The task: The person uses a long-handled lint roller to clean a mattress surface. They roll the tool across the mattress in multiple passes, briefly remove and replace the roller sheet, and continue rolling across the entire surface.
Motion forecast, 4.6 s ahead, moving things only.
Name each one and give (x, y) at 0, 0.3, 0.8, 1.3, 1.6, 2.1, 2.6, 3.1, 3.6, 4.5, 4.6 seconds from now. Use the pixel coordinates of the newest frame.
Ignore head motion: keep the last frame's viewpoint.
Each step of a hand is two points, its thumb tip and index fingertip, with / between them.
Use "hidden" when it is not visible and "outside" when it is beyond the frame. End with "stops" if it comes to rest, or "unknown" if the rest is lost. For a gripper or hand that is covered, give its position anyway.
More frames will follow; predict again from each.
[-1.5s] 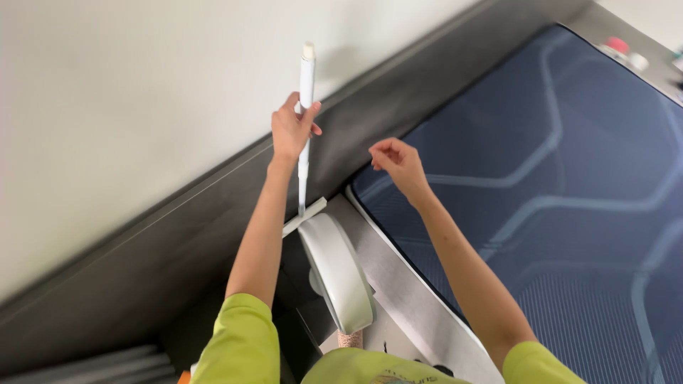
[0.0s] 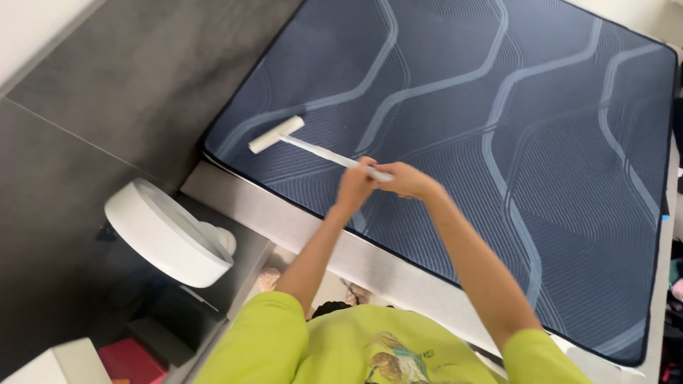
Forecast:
white long-handled lint roller: (321, 153) (306, 142) (373, 174) (352, 163) (320, 144) (437, 232) (513, 259) (398, 148) (474, 222) (480, 227) (509, 253)
left hand: (376, 179)/(374, 163) (329, 188)/(325, 177) (385, 184)/(387, 180) (400, 195)/(405, 191) (353, 177)/(358, 172) (419, 203)/(423, 200) (508, 235)/(515, 233) (409, 198)/(415, 195) (442, 214)/(447, 210) (433, 254)/(437, 249) (442, 258)/(445, 252)
right hand: (378, 185)/(375, 169) (339, 176)/(337, 166) (460, 211)/(452, 200) (399, 195)/(398, 192) (363, 177)/(363, 169) (514, 281)/(505, 267) (588, 311)/(576, 299) (421, 184)/(418, 176) (537, 277)/(525, 264) (505, 268)/(498, 257) (551, 305)/(541, 289)

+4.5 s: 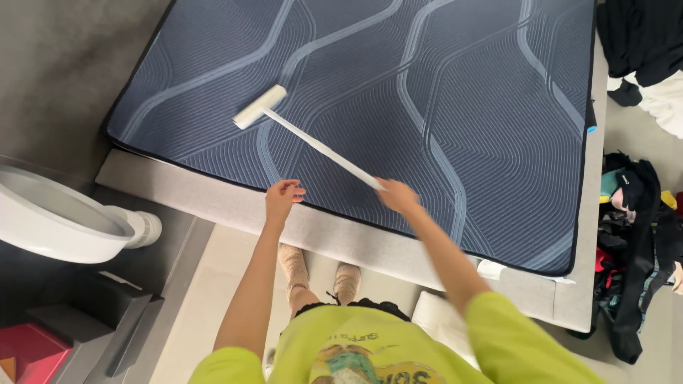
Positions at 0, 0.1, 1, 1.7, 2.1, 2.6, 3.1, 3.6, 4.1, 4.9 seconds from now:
white long-handled lint roller: (318, 146) (351, 168) (316, 141) (427, 217) (377, 176) (378, 173) (436, 262) (341, 119) (418, 182) (327, 43)
left hand: (293, 187)/(300, 182) (308, 191)/(314, 185) (319, 191)/(326, 187) (363, 184)/(372, 184) (385, 185)/(393, 183) (352, 190)/(359, 187) (404, 204)/(412, 206) (343, 186)/(351, 183) (368, 190)/(376, 188) (286, 172)/(294, 170)
right hand: (380, 192)/(377, 183) (424, 218)/(418, 205) (370, 180)/(370, 169) (533, 279)/(529, 268) (449, 229)/(442, 215) (453, 227)/(442, 211) (536, 367)/(528, 346) (394, 166)/(386, 152) (491, 261)/(483, 247) (352, 83)/(357, 91)

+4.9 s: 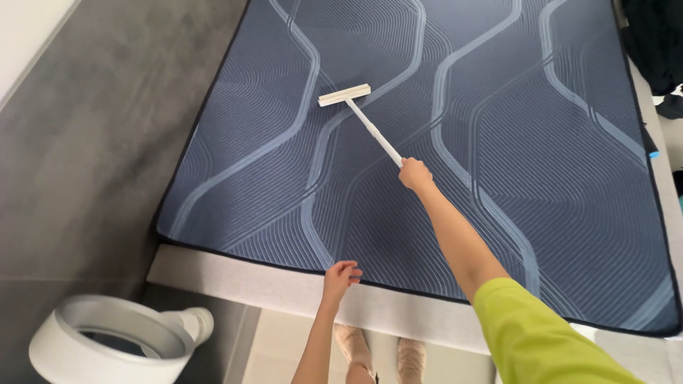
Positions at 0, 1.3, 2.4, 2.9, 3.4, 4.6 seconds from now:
white long-handled lint roller: (371, 128) (338, 112) (407, 162) (296, 122) (410, 209) (243, 97)
left hand: (351, 269)/(357, 264) (321, 242)/(329, 239) (338, 230)/(348, 229) (293, 252)/(301, 246) (333, 249)/(340, 244) (203, 248)/(213, 243)
right hand: (402, 164)/(407, 168) (373, 158)/(372, 148) (518, 207)/(501, 187) (321, 165)/(328, 155) (514, 278)/(505, 258) (270, 129)/(275, 122)

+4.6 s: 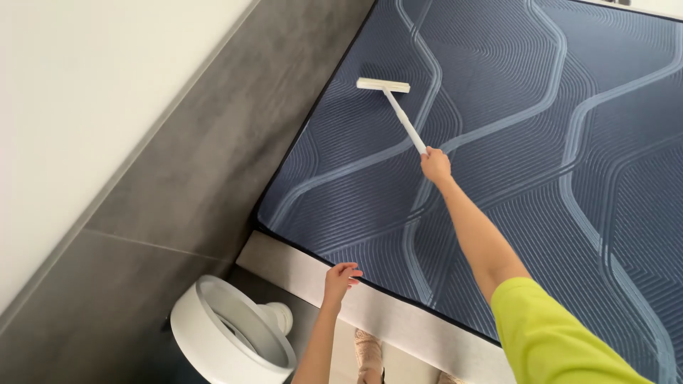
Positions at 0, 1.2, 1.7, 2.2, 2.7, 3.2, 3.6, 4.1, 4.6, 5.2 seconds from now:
white long-handled lint roller: (401, 115) (560, 284) (401, 171) (370, 161) (334, 180) (307, 168) (352, 130) (462, 206) (615, 378) (554, 253)
left hand: (349, 271)/(357, 266) (479, 325)/(489, 328) (399, 278)/(407, 274) (380, 272)/(388, 268) (356, 250)/(367, 250) (281, 251)/(289, 244) (286, 257)/(293, 249) (391, 243)/(402, 238) (528, 324)/(536, 322) (533, 326)/(540, 322)
right hand: (422, 154)/(426, 147) outside (488, 213)/(477, 199) (437, 205)/(435, 192) (358, 249)/(364, 236) (288, 225)/(302, 215) (364, 175)/(373, 167) (554, 275)/(555, 266) outside (598, 345)/(599, 333)

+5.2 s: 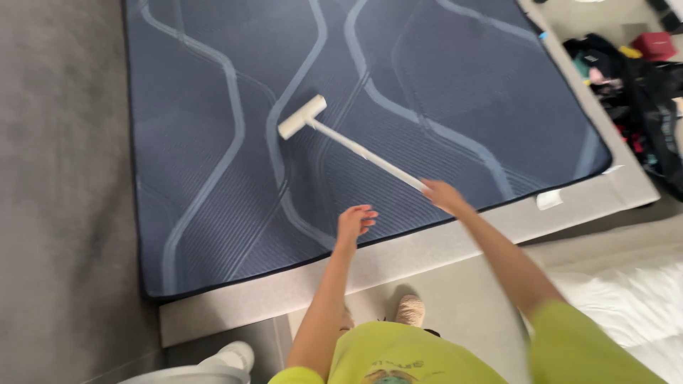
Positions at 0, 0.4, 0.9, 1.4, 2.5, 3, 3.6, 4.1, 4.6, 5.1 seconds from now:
white long-handled lint roller: (361, 150) (342, 123) (498, 257) (388, 152) (589, 236) (500, 115) (572, 248) (553, 167) (508, 140) (605, 236)
left hand: (365, 214)/(370, 207) (308, 222)/(314, 213) (428, 227)/(432, 221) (382, 220)/(391, 214) (483, 241)/(492, 243) (420, 235)/(428, 230) (488, 233)/(496, 232) (497, 236)/(502, 234) (478, 197)/(484, 194) (565, 211)/(570, 211)
right hand: (420, 191)/(419, 182) (403, 149)/(399, 142) (643, 354)/(638, 348) (453, 189)/(459, 184) outside (504, 155)/(502, 154) outside (629, 231)/(623, 227) (549, 198)/(547, 199) outside

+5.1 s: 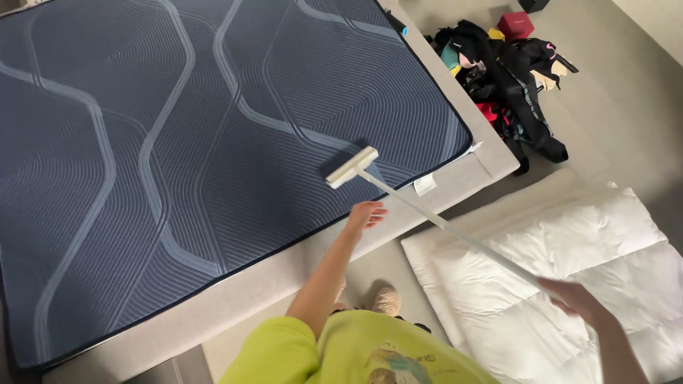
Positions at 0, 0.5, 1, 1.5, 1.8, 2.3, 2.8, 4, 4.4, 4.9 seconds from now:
white long-handled lint roller: (437, 220) (333, 120) (322, 87) (415, 150) (366, 117) (358, 97) (401, 131) (345, 69) (398, 122) (445, 153)
left hand: (376, 207)/(383, 206) (344, 183)/(351, 177) (301, 185)/(308, 179) (367, 157)/(377, 154) (354, 161)/(360, 155) (331, 166)/(337, 160) (365, 142)/(374, 139) (341, 155)/(348, 151) (369, 154)/(376, 150) (416, 156)/(425, 155)
right hand: (539, 280)/(546, 295) (383, 154)/(382, 147) (375, 112)/(369, 108) (507, 188)/(499, 180) (425, 161)/(417, 150) (417, 130)/(408, 123) (478, 187)/(472, 179) (380, 107)/(377, 99) (466, 173)/(460, 165) (522, 226)/(515, 218)

